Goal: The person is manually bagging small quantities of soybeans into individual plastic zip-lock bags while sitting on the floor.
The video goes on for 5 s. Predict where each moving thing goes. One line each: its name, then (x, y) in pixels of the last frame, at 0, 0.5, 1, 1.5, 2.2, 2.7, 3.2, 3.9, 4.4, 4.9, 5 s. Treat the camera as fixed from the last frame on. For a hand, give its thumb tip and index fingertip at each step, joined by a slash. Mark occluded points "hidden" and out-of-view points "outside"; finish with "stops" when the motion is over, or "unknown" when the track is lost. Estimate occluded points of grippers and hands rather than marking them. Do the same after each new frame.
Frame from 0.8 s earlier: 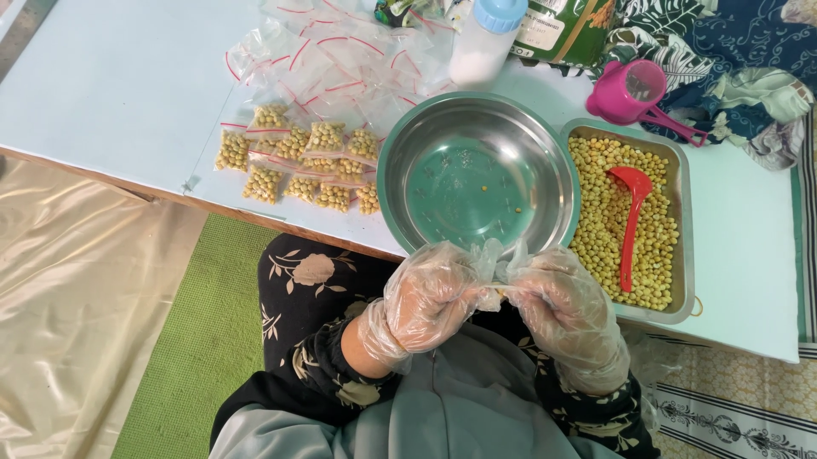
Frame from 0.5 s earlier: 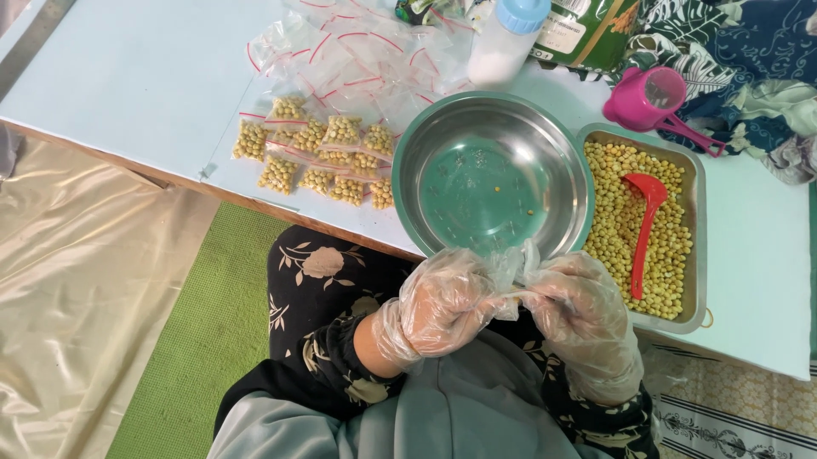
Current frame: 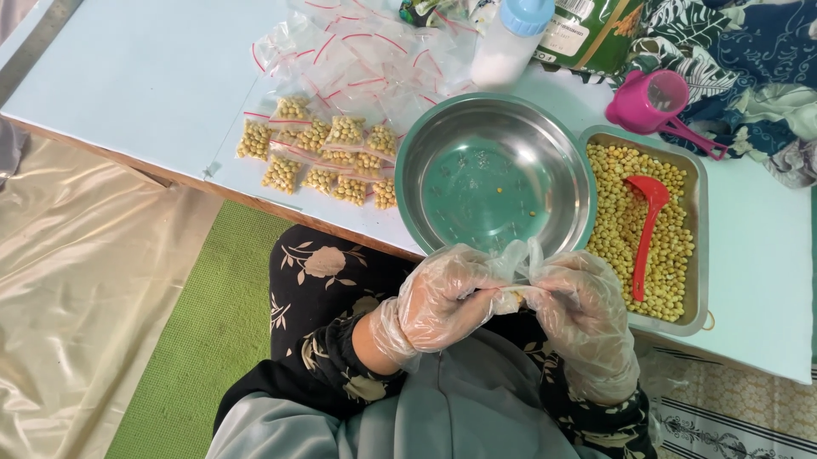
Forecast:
small zip-lock bag of soybeans: (508, 298) (511, 298) (511, 298) (508, 296) (515, 263) (525, 300) (505, 318) (472, 320) (420, 311) (318, 201) (299, 158)
left hand: (499, 294)/(505, 288) (501, 292)/(501, 294) (499, 287)/(496, 293) (501, 280)/(497, 280) (520, 285)/(518, 235) (521, 300)/(539, 283) (493, 300)/(509, 288) (467, 298)/(461, 302) (424, 294)/(424, 294) (315, 198)/(323, 196) (298, 157)/(303, 157)
right hand: (528, 293)/(538, 283) (528, 294)/(533, 289) (526, 294)/(530, 292) (522, 291)/(518, 283) (535, 294)/(537, 269) (532, 284)/(538, 280) (537, 293)/(532, 301) (510, 297)/(498, 291) (474, 297)/(458, 284) (382, 208)/(385, 200) (359, 172)/(358, 167)

